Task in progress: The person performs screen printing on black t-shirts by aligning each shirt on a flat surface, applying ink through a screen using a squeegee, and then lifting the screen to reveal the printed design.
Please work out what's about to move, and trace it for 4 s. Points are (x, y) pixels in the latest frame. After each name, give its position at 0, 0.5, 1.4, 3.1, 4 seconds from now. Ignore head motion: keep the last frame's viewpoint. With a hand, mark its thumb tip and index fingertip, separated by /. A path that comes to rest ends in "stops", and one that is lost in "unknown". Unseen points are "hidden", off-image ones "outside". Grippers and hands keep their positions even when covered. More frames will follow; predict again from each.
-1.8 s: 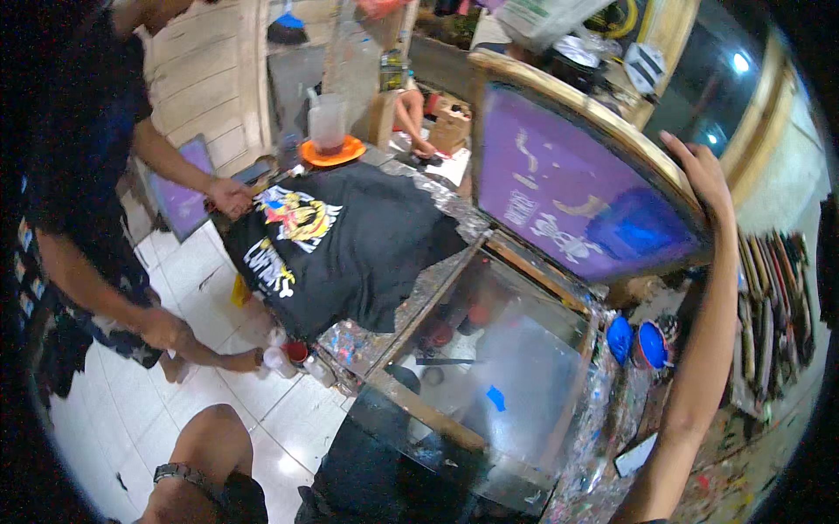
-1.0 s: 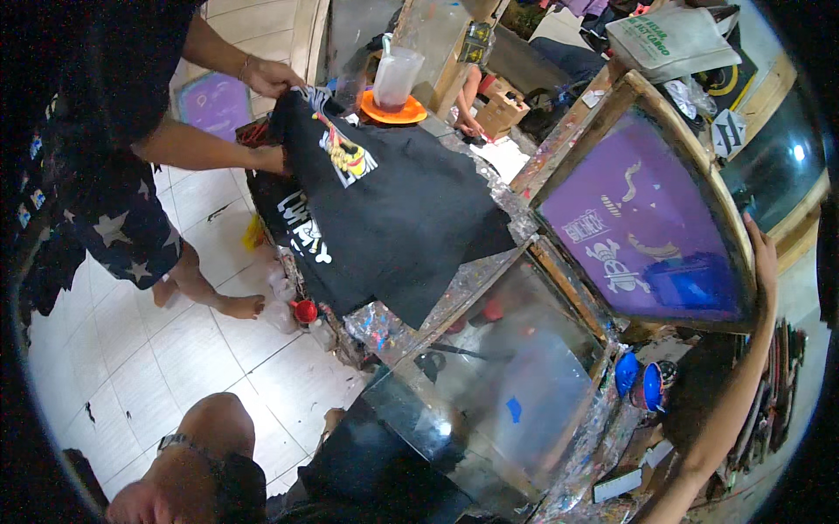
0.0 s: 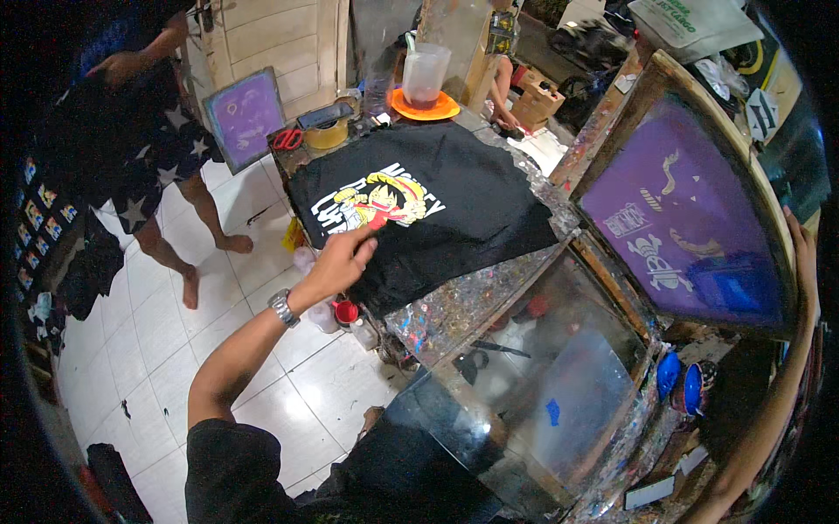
wooden printing screen with purple mesh: (682, 216) (689, 215) (710, 240) (697, 250) (551, 347)
black shirt panel with cartoon print: (419, 212) (437, 207) (505, 341) (561, 370) (614, 425)
left hand: (372, 250)/(372, 240) (422, 278)/(437, 259) (568, 365)/(583, 348) (529, 367)/(554, 355) (455, 421)/(464, 396)
right hand: (792, 232)/(790, 210) (787, 216)/(784, 212) (778, 204)/(780, 214) (789, 190)/(770, 191) (522, 442)/(534, 435)

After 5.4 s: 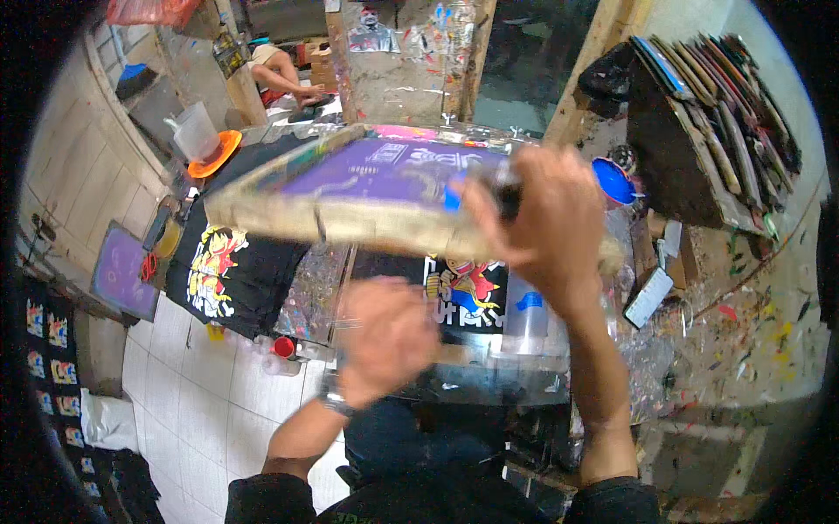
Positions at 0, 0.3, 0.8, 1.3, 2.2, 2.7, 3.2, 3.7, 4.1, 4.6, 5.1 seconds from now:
wooden printing screen with purple mesh: (413, 183) (420, 95) (433, 68) (443, 60) (464, 62) (440, 60) (447, 48) (441, 48) (452, 42) (461, 47) (471, 50)
small squeegee: (485, 187) (537, 15) hidden hidden hidden hidden hidden hidden hidden hidden hidden
clear plastic sheet with blue mark: (528, 308) (549, 272) (495, 271) stops
black shirt panel with cartoon print: (446, 288) (446, 288) (426, 266) (411, 280) (427, 256) (379, 274) (303, 212) (239, 246) stops
black shirt panel with cartoon print: (243, 255) (243, 255) (243, 255) (243, 255) (243, 255) (243, 255) (243, 255) hidden hidden hidden (250, 238)
left hand: (456, 319)/(439, 294) (512, 362)/(518, 328) (338, 361)/(337, 356) (351, 297)/(345, 289) (356, 219)/(340, 214) (307, 294)/(304, 293) (214, 148)/(223, 144) (284, 436)/(292, 441) (360, 493)/(359, 494) (354, 357)/(353, 356) (251, 291)/(254, 277)
right hand: (471, 188)/(528, 183) (507, 23)/(543, 24) outside outside outside outside outside outside outside outside outside

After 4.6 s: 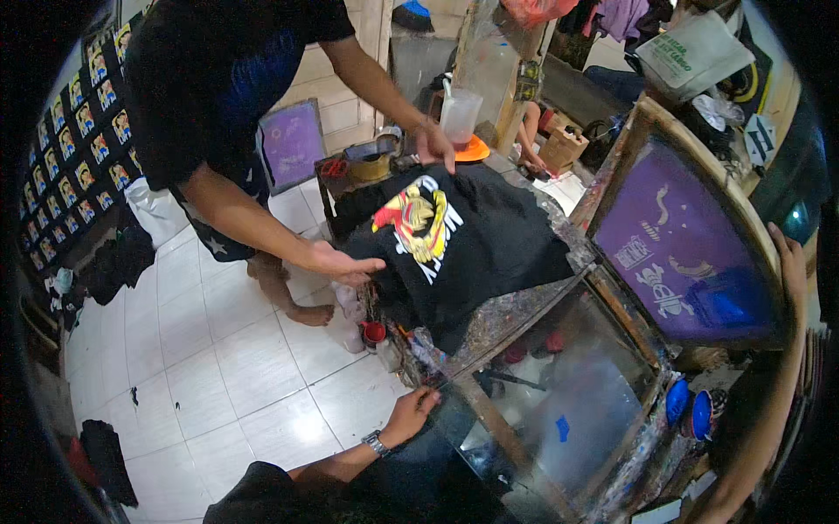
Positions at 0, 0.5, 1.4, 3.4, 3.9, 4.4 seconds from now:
clear plastic sheet with blue mark: (590, 413) (590, 413) (590, 413) (590, 413) (590, 413) (601, 431)
black shirt panel with cartoon print: hidden (446, 242) (496, 366) (580, 392) stops
left hand: (438, 398)/(434, 394) (414, 282)/(427, 275) (487, 430)/(496, 418) (538, 401)/(571, 390) (530, 398)/(553, 383) (541, 439)/(556, 431)
right hand: (776, 234)/(771, 233) (786, 250)/(786, 232) (769, 235)/(774, 227) unknown

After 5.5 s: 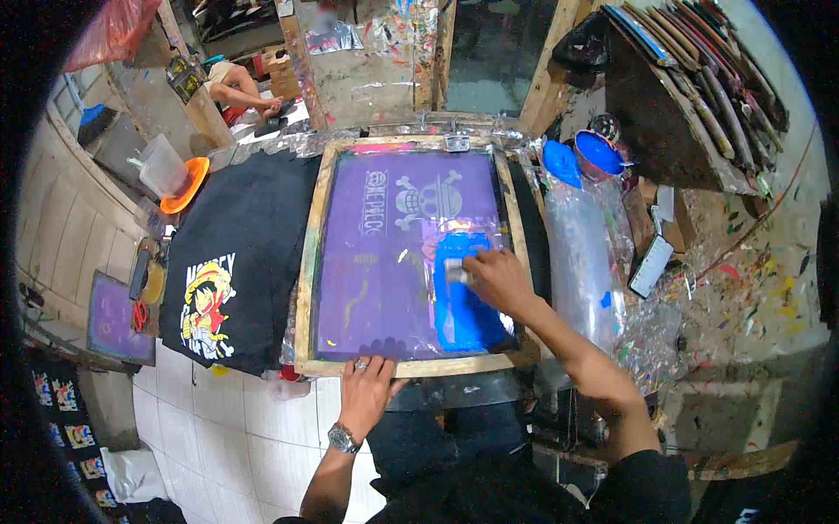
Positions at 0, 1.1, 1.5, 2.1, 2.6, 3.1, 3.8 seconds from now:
wooden printing screen with purple mesh: (409, 255) (416, 247) (410, 127) (401, 60) (409, 51) (418, 50) (402, 58)
small squeegee: (461, 271) (476, 337) (519, 46) hidden hidden hidden hidden
clear plastic sheet with blue mark: (581, 262) (581, 262) (535, 262) (484, 267) stops
black shirt panel with cartoon print: (531, 242) (531, 242) (531, 242) (406, 269) (281, 241) (228, 266) (228, 266)
left hand: (405, 382)/(391, 363) (390, 369)/(367, 347) (538, 364)/(541, 327) (309, 340)/(298, 325) (164, 219)/(156, 190) (252, 321)/(243, 310) (264, 308)/(262, 305)
right hand: (472, 285)/(470, 270) (463, 341)/(493, 319) (491, 75)/(526, 59) outside outside outside outside

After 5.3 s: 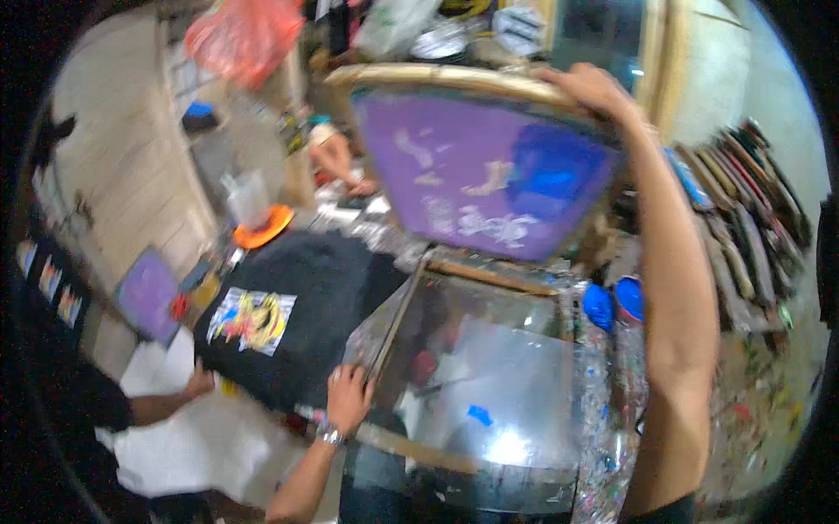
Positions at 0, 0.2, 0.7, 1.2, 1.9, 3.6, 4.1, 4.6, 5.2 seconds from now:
wooden printing screen with purple mesh: (478, 168) (520, 165) (517, 160) (516, 166) (514, 175) hidden hidden (496, 194) (494, 319)
black shirt panel with cartoon print: hidden hidden hidden (288, 323) (349, 374) (489, 375) (491, 371) (491, 371) (562, 387)
left hand: (378, 383)/(369, 371) (391, 379)/(385, 366) (393, 401)/(391, 386) (297, 370)/(294, 364) (415, 449)/(412, 442) (469, 390)/(479, 364) (467, 390)/(479, 363) (463, 386)/(476, 365) (399, 344)/(425, 299)
right hand: (547, 81)/(558, 85) (597, 93)/(574, 75) (575, 72)/(595, 78) unknown

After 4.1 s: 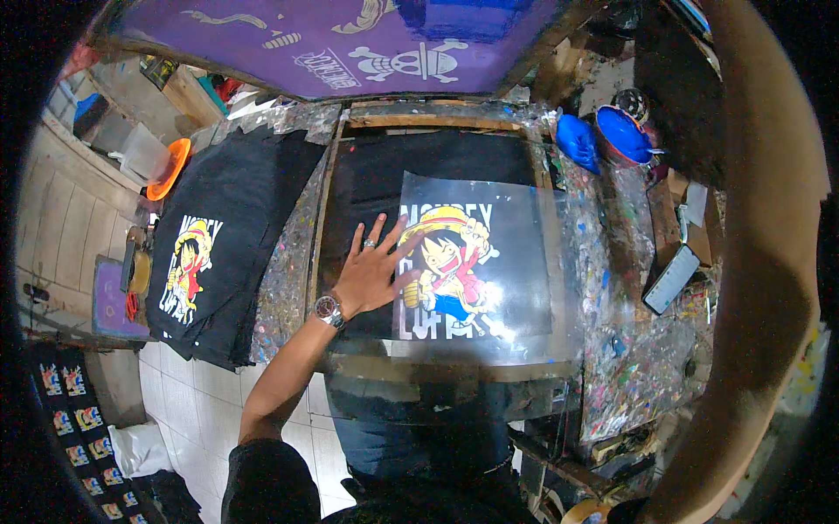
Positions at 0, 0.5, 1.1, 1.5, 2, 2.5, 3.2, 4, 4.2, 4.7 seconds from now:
wooden printing screen with purple mesh: hidden (373, 20) (406, 187) (400, 259) (400, 259) (375, 270) (344, 48) (363, 20) (384, 11) (416, 13)
small squeegee: hidden hidden (484, 217) (435, 342) (449, 275) (439, 360) hidden hidden hidden hidden
black shirt panel with cartoon print: (439, 242) (439, 242) (533, 252) (533, 252) (533, 252) (483, 246) (417, 239) (401, 286) (409, 276) (400, 249)
left hand: (416, 273)/(421, 235) (409, 270)/(418, 240) (285, 271)/(279, 203) (367, 376)/(347, 361) (373, 388)/(357, 372) (357, 387)/(334, 368) (396, 353)/(399, 334) (356, 217)/(359, 201) (373, 191)/(375, 176) (369, 205)/(372, 187)

